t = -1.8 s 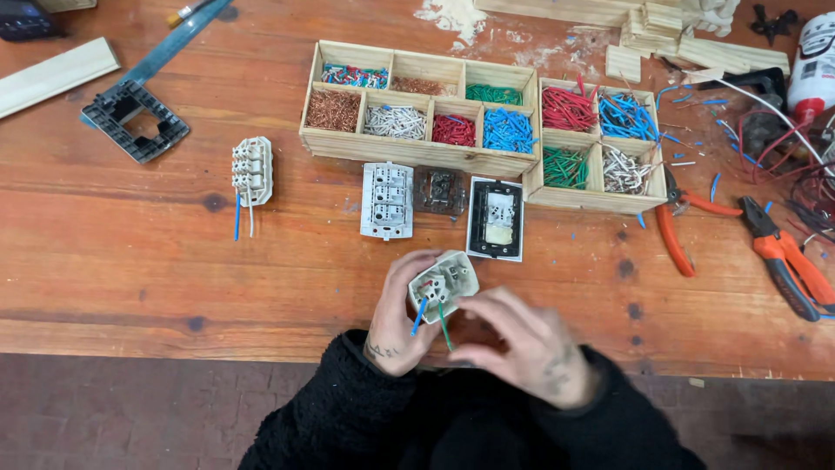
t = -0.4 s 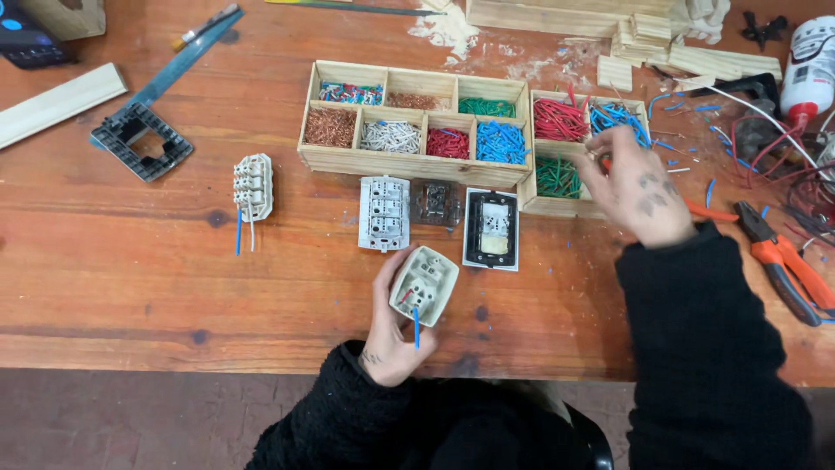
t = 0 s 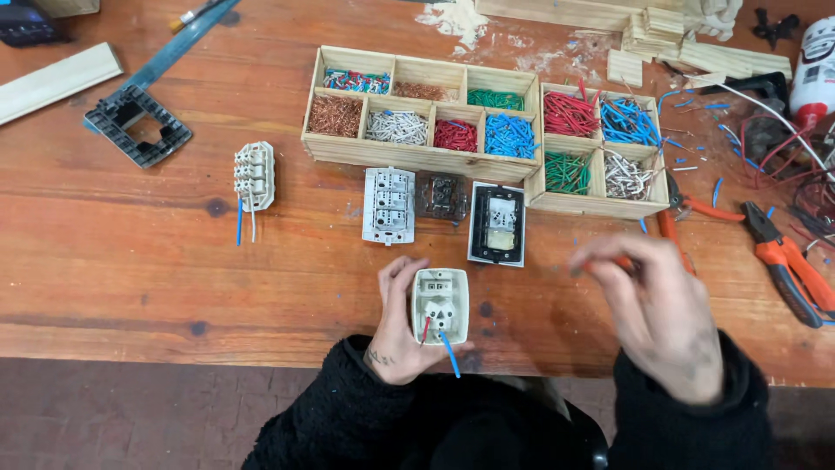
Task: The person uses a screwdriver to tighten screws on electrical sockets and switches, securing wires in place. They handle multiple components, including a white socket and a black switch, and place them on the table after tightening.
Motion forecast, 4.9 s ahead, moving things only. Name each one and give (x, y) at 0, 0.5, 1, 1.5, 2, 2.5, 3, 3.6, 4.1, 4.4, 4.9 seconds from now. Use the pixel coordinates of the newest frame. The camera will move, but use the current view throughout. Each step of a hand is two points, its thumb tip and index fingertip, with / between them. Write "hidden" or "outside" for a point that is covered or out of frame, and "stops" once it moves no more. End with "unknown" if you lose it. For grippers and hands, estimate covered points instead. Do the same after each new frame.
orange-handled screwdriver: (611, 264) (505, 326) (465, 307) (443, 315) (441, 321) (443, 324) (450, 329) (454, 323) (456, 322) (465, 322) (451, 325)
short blue wire: (450, 355) (454, 345) stops
left hand: (472, 352)/(425, 262) (468, 343)/(417, 257) (461, 333)/(419, 261) (462, 334)/(417, 263) (459, 339)/(418, 265) (463, 338)/(425, 264) (465, 338)/(428, 263) stops
right hand: (601, 263)/(599, 250) (521, 341)/(513, 319) (467, 295)/(474, 283) (466, 317)/(432, 294) (454, 320)/(425, 298) (457, 322)/(451, 311) (463, 330)/(455, 316) (481, 325)/(445, 313) (484, 327)/(450, 312) (490, 321)/(452, 308) (471, 333)/(450, 310)

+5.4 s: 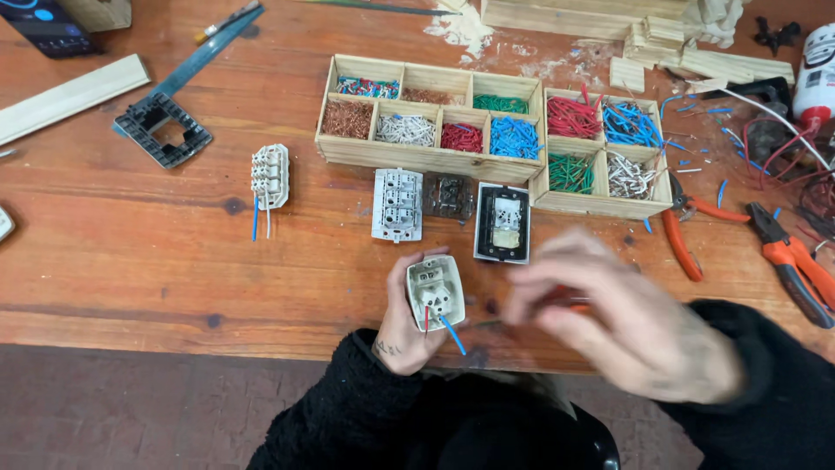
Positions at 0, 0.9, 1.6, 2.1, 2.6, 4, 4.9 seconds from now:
white socket box: (434, 292) (422, 282) (430, 287) (428, 281) (445, 291) (436, 289) (455, 302)
orange-handled screwdriver: (561, 304) (580, 318) (688, 127) (651, 281) (622, 312) (492, 293) (504, 299)
short blue wire: (454, 336) (529, 288) hidden hidden hidden hidden hidden
short red wire: (427, 320) (418, 306) (435, 313) (429, 304) (461, 315) (459, 300) (480, 317)
left hand: (466, 326)/(424, 261) (453, 304)/(400, 248) (459, 314)/(410, 251) (456, 316)/(405, 244) (472, 326)/(416, 254) (467, 320)/(424, 265) (480, 333)/(450, 275)
right hand: (548, 317)/(509, 274) (544, 308)/(547, 299) (678, 145)/(673, 112) (652, 279)/(660, 266) (647, 318)/(658, 299) (509, 284)/(520, 286) (514, 296)/(507, 280)

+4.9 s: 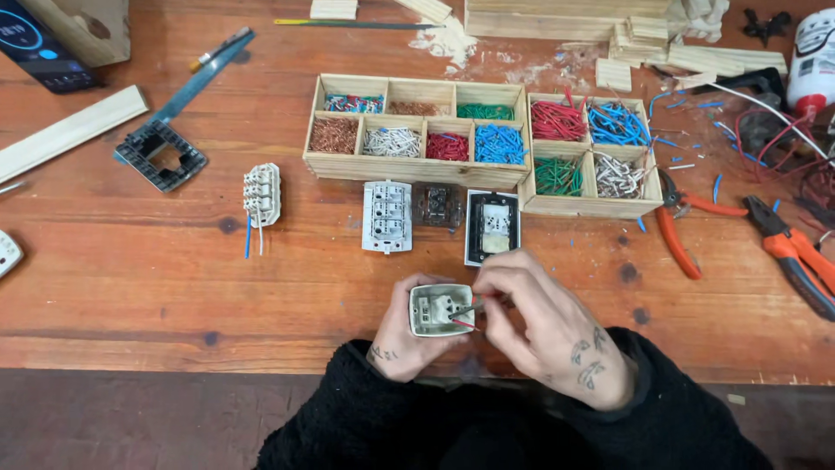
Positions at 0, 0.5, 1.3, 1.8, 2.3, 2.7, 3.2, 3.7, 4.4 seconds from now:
orange-handled screwdriver: (478, 305) (470, 306) (457, 307) (462, 313) (488, 310) (514, 324) (602, 322) (611, 171) (526, 303)
left hand: (466, 340)/(436, 283) (462, 344)/(430, 290) (462, 336)/(428, 281) (465, 340)/(431, 283) (461, 340)/(423, 286) (452, 325)/(419, 284) (461, 326)/(426, 284) (456, 325)/(423, 278) (457, 335)/(417, 268)
right hand: (488, 302)/(480, 286) (472, 333)/(448, 310) (454, 326)/(459, 293) (472, 316)/(484, 307) (499, 329)/(467, 308) (477, 352)/(485, 320) (478, 326)/(490, 319) (584, 167)/(600, 176) (495, 314)/(470, 281)

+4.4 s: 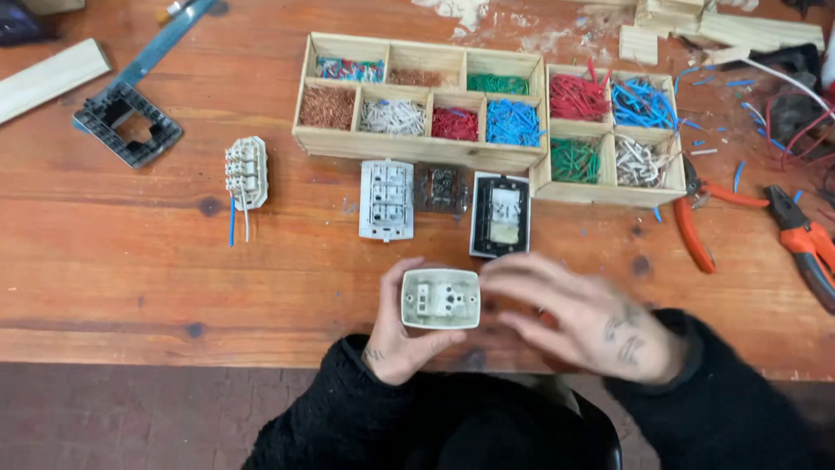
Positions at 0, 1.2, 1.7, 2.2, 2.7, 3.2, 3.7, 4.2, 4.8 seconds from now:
white socket box: (440, 299) (323, 251) (329, 190) stops
orange-handled screwdriver: (541, 313) (508, 292) (537, 319) (546, 328) (554, 349) (586, 340) (557, 326) (557, 320) (521, 298)
white triple socket block with wires: (247, 172) (247, 172) (247, 172) (254, 179) (358, 294) (480, 305) (474, 299) (476, 298) (469, 303)
left hand: (462, 339)/(419, 264) (345, 278)/(304, 222) (327, 233)/(316, 160) (270, 179)/(222, 159) (393, 313)/(380, 269) (504, 325)/(484, 282) (500, 317)/(479, 281) (500, 314)/(482, 283) (443, 295)/(476, 275)
right hand: (506, 323)/(480, 287) (448, 337)/(434, 335) (576, 341)/(580, 333) (564, 326)/(542, 315) (579, 359)/(569, 342) (617, 355)/(621, 332) (564, 337)/(577, 319) (562, 326)/(576, 308) (499, 305)/(525, 287)

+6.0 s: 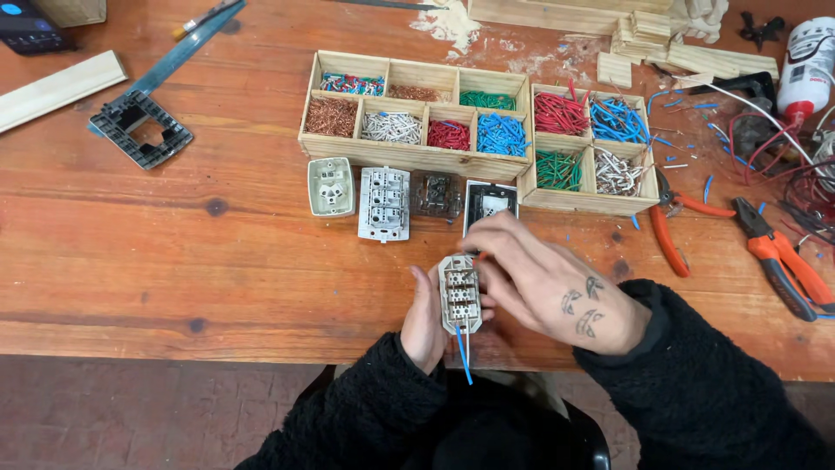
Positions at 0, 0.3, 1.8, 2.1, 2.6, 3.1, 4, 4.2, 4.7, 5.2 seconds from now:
orange-handled screwdriver: (480, 257) (491, 241) (474, 249) hidden hidden hidden (498, 199) (499, 202) (501, 208) (503, 215)
white triple socket block with wires: (459, 294) (458, 294) (452, 284) (455, 286) (456, 286) (457, 283) (470, 248) (473, 256) (466, 256) (463, 255)
black switch with white plate: (491, 213) (491, 213) (491, 213) (491, 213) (491, 213) (495, 204) (494, 190) (484, 191) (495, 190) (495, 190)
left hand: (413, 264)/(462, 255) (409, 266)/(464, 255) (407, 260)/(461, 252) (414, 259)/(463, 248) (414, 260)/(466, 247) (416, 248)/(468, 244) (436, 200)/(496, 223) (444, 206)/(498, 232) (439, 208)/(495, 241) (437, 209)/(488, 227)
right hand: (485, 264)/(458, 240) (475, 252)/(484, 225) (483, 241)/(467, 240) (473, 250)/(468, 246) (466, 273)/(479, 263) (474, 259)/(455, 244) (513, 200)/(504, 188) (497, 193)/(484, 183) (493, 214)/(480, 208) (493, 225)/(487, 200)

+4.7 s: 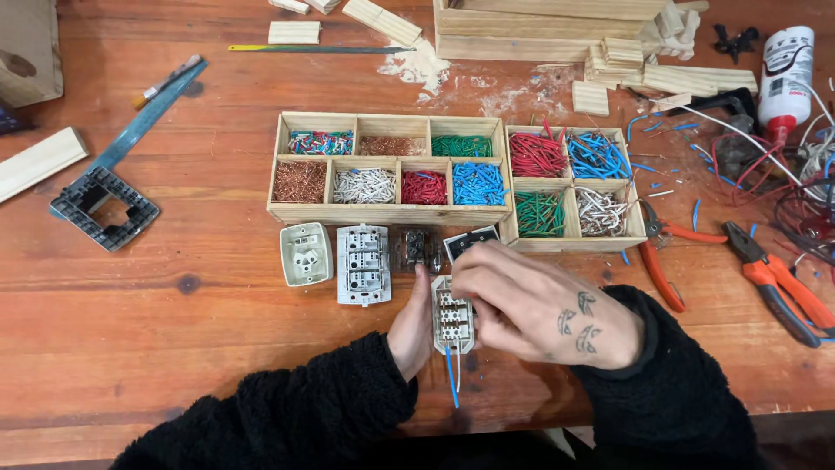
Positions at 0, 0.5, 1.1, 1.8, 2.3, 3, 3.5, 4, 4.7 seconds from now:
orange-handled screwdriver: (478, 291) (481, 296) (461, 305) (462, 300) hidden hidden hidden hidden (446, 310)
left hand: (420, 267)/(482, 295) (419, 268)/(475, 277) (416, 266)/(474, 279) (414, 264)/(470, 281) (413, 262)/(471, 266) (415, 264)/(471, 269) (447, 280)/(463, 278) (443, 282)/(457, 275) (428, 266)/(474, 274)
right hand: (470, 301)/(455, 296) (472, 307)/(463, 282) (462, 299)/(457, 280) (474, 298)/(448, 287) (449, 322)/(452, 310) (453, 331)/(437, 312) (453, 323)/(443, 314) (453, 314)/(445, 312) (455, 305)/(444, 299)

